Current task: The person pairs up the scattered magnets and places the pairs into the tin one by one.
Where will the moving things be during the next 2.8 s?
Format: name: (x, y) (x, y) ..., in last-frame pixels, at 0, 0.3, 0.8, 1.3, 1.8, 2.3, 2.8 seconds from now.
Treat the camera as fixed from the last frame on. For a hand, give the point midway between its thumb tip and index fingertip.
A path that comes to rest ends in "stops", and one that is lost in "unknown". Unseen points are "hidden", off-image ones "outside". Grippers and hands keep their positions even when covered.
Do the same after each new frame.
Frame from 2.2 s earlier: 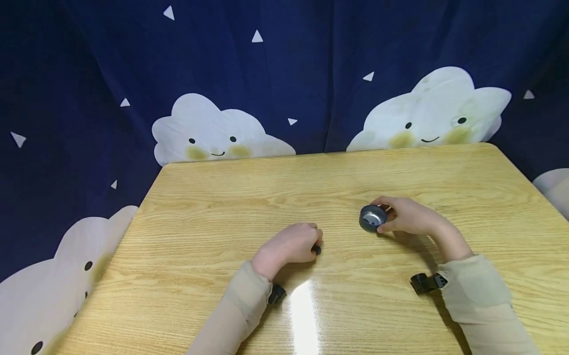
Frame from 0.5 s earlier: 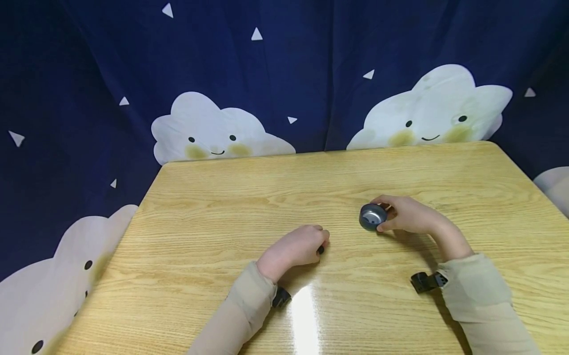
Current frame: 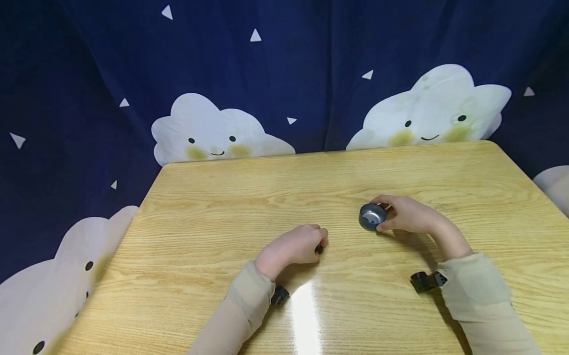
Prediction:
pair of small black magnets: (319, 249) (324, 241) (338, 227) (350, 218) (364, 209) (374, 208) (377, 210)
left hand: (321, 249) (327, 242) (341, 228) (354, 219) (368, 210) (378, 209) (380, 211)

